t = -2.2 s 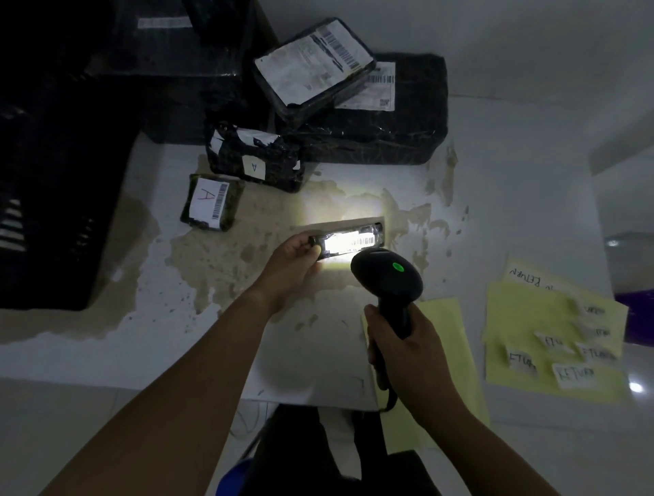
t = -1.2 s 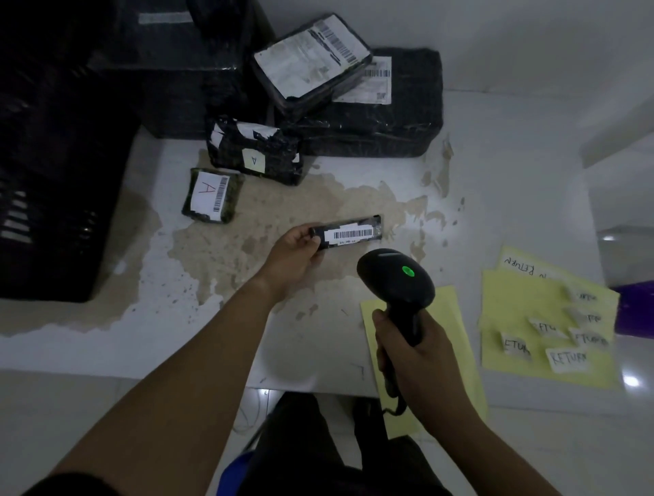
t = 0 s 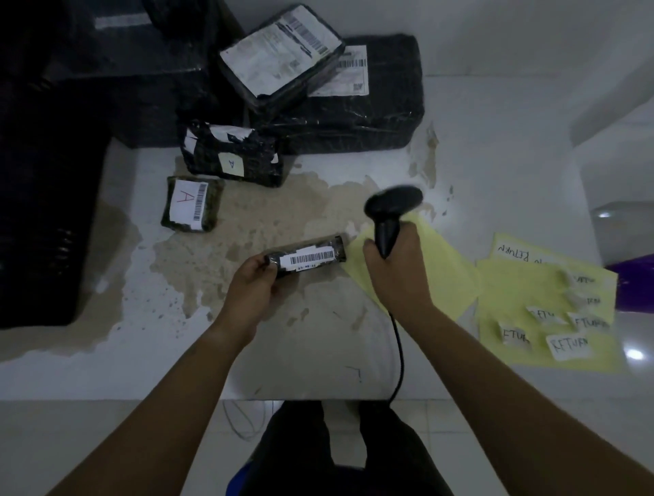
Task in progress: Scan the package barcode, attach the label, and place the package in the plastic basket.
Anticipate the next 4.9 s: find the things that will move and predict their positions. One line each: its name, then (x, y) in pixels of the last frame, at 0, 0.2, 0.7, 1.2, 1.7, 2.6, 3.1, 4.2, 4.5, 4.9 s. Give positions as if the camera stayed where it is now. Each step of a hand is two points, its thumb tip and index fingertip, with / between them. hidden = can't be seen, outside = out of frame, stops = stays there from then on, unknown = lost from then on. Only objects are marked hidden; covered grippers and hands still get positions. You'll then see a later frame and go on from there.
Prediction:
slim black package with barcode: (307, 257) (313, 263) (395, 326) (439, 339) (455, 300) (489, 265) (475, 270) (268, 210) outside outside
black handheld barcode scanner: (388, 222) (397, 247) (386, 268) stops
white RETURN label: (515, 334) (515, 334) (518, 338) (521, 342) (554, 369) (508, 301) (527, 299) (247, 216) outside outside
left hand: (272, 264)/(281, 256) (278, 267)/(288, 260) (350, 322)/(364, 306) (405, 331)/(413, 317) (415, 305)/(422, 295) (412, 228)/(442, 249) (493, 255)/(435, 265) (182, 202)/(221, 208) outside outside
right hand: (368, 243)/(385, 240) (378, 265)/(406, 261) (490, 333)/(508, 309) (524, 337)/(529, 342) (533, 350)/(546, 362) (467, 283)/(490, 294) (476, 267)/(492, 285) (325, 205)/(311, 157) outside outside

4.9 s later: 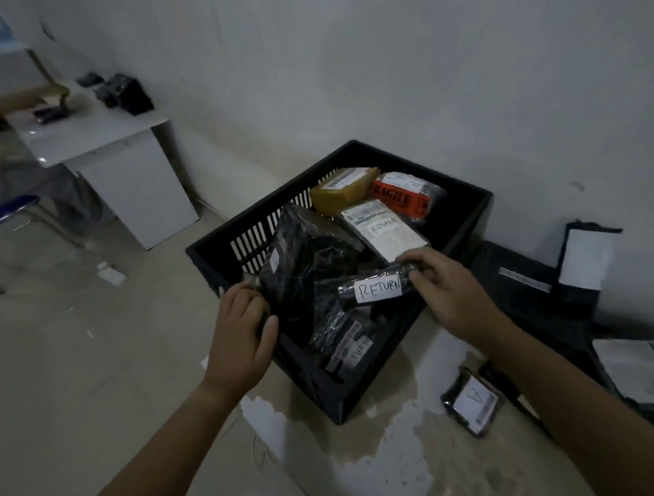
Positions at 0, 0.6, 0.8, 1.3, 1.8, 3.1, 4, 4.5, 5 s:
slim black package with barcode: (376, 286) (375, 302) (372, 301) (377, 303) (377, 303) hidden hidden hidden hidden
small square package marked A: (473, 403) (473, 403) (473, 403) (473, 403) (477, 402) outside outside outside outside
left hand: (273, 308)/(265, 323) (271, 308)/(264, 321) (272, 309)/(265, 323) (460, 475)/(468, 458) (487, 410)/(471, 380) outside (568, 493)/outside (555, 472)/(578, 493) (567, 476)/outside
right hand: (413, 275)/(396, 266) (377, 294)/(390, 285) (376, 298)/(384, 289) (540, 470)/(549, 431) outside outside outside outside outside

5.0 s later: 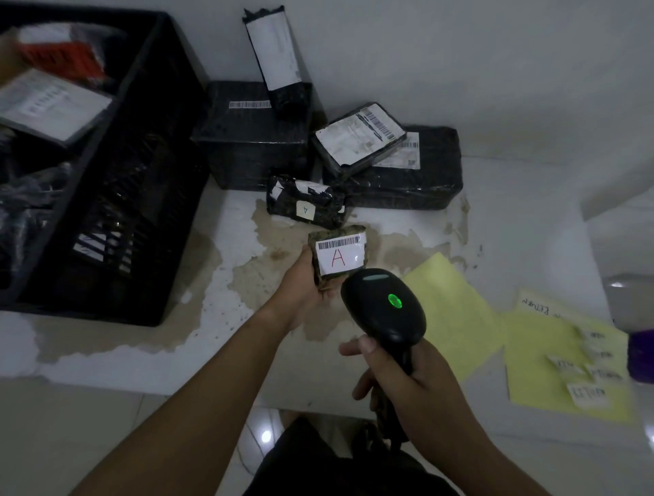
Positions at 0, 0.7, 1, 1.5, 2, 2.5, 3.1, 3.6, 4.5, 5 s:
black handheld barcode scanner: (389, 331) (422, 279) (418, 280) (428, 279) stops
small square package marked A: (339, 256) (353, 311) (354, 317) (398, 343) (480, 362) (472, 350) (406, 312) (399, 305) (410, 283) (402, 280)
white RETURN label: (565, 365) (565, 365) (565, 365) (565, 365) (559, 364) (553, 350) (407, 320) (394, 312) (404, 291) (395, 288)
left hand: (314, 245)/(342, 254) (336, 310)/(340, 310) (340, 317)/(339, 309) (378, 347)/(385, 341) (466, 363)/(463, 355) (457, 352)/(453, 339) (390, 307)/(397, 309) (388, 306)/(388, 307) (384, 274)/(399, 283) (366, 266)/(388, 279)
right hand: (366, 342)/(347, 347) (404, 294)/(428, 284) (396, 296)/(426, 282) (526, 373)/(541, 357) (567, 372)/(569, 363) (561, 351)/(566, 359) (413, 320)/(418, 326) (397, 312)/(403, 321) (423, 286)/(418, 282) (423, 275)/(407, 268)

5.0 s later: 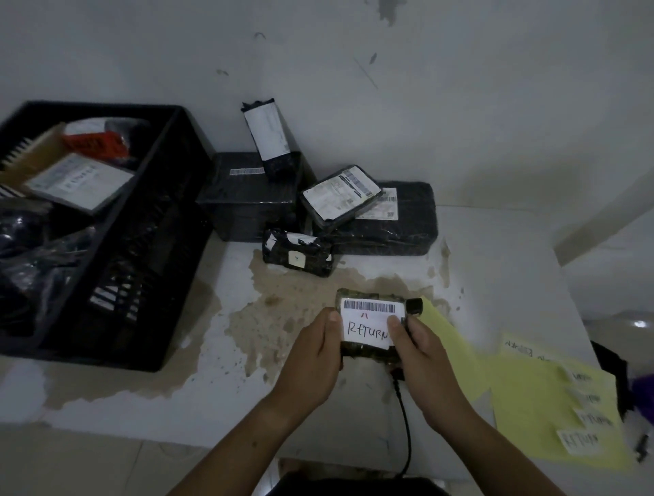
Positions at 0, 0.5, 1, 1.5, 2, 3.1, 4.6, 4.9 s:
black handheld barcode scanner: (411, 310) (411, 310) (411, 310) (411, 310) (411, 310) (411, 310) (394, 328) (395, 328)
small square package marked A: (371, 324) (151, 266) outside outside outside hidden hidden hidden
flat black package with large shipping label: (342, 195) (342, 195) hidden hidden hidden (343, 197) (324, 341) (329, 338)
white RETURN label: (367, 331) (159, 272) outside outside outside hidden hidden hidden
left hand: (337, 312)/(359, 323) outside outside outside outside (327, 222)/(321, 226) (309, 340)/(294, 339) (314, 332)/(306, 327)
right hand: (389, 319)/(375, 313) (174, 269)/(167, 241) outside outside outside (392, 301)/(406, 271) (370, 344)/(407, 326) (382, 346)/(394, 326)

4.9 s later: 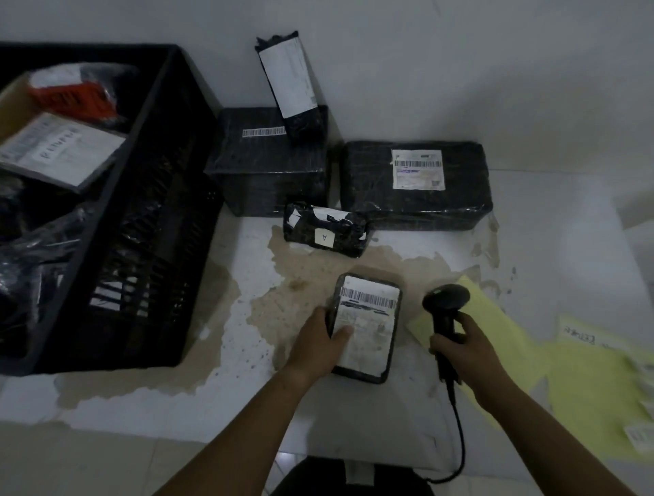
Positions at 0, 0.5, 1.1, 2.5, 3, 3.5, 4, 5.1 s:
black handheld barcode scanner: (445, 319) (391, 352) (386, 355) (412, 367) (432, 289) (431, 291) (424, 297) (424, 297)
flat black package with large shipping label: (365, 327) (353, 307) (349, 305) (349, 302) (370, 337) (400, 356) (521, 401) (539, 381)
white RETURN label: (643, 366) (643, 366) (643, 366) (643, 366) (643, 366) (643, 366) (643, 366) (601, 394)
left hand: (350, 324)/(338, 316) (336, 332)/(330, 301) (328, 332)/(333, 292) (330, 324)/(336, 288) (347, 353)/(351, 330) (378, 367)/(380, 348) (501, 412)/(489, 373) (525, 395)/(511, 376)
right hand: (431, 340)/(442, 316) (372, 360)/(369, 381) (364, 362)/(360, 378) (380, 380)/(387, 395) (416, 305)/(441, 293) (436, 313)/(467, 292) (642, 386)/outside (605, 395)/(622, 411)

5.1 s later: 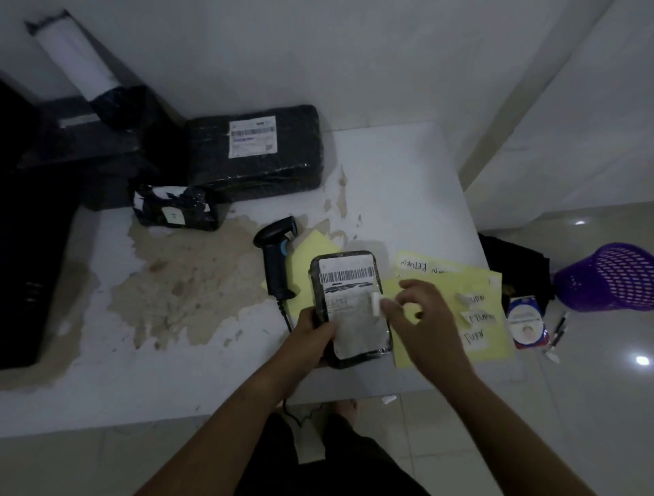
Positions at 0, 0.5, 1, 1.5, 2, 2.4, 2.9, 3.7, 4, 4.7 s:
flat black package with large shipping label: (350, 307) (331, 293) (320, 288) (318, 273) (307, 270) (180, 239) outside outside outside outside
white RETURN label: (377, 304) (330, 297) (324, 288) (321, 275) (310, 269) (183, 237) outside outside outside outside
left hand: (334, 321)/(332, 308) (310, 320)/(320, 310) (309, 289)/(309, 276) (302, 265)/(310, 257) (278, 260)/(296, 256) (116, 236)/(173, 223) outside outside outside outside
right hand: (383, 304)/(394, 315) (334, 293)/(347, 298) (347, 275)/(369, 244) (342, 261)/(341, 242) (335, 256)/(328, 243) (231, 254)/(222, 232) outside outside outside outside

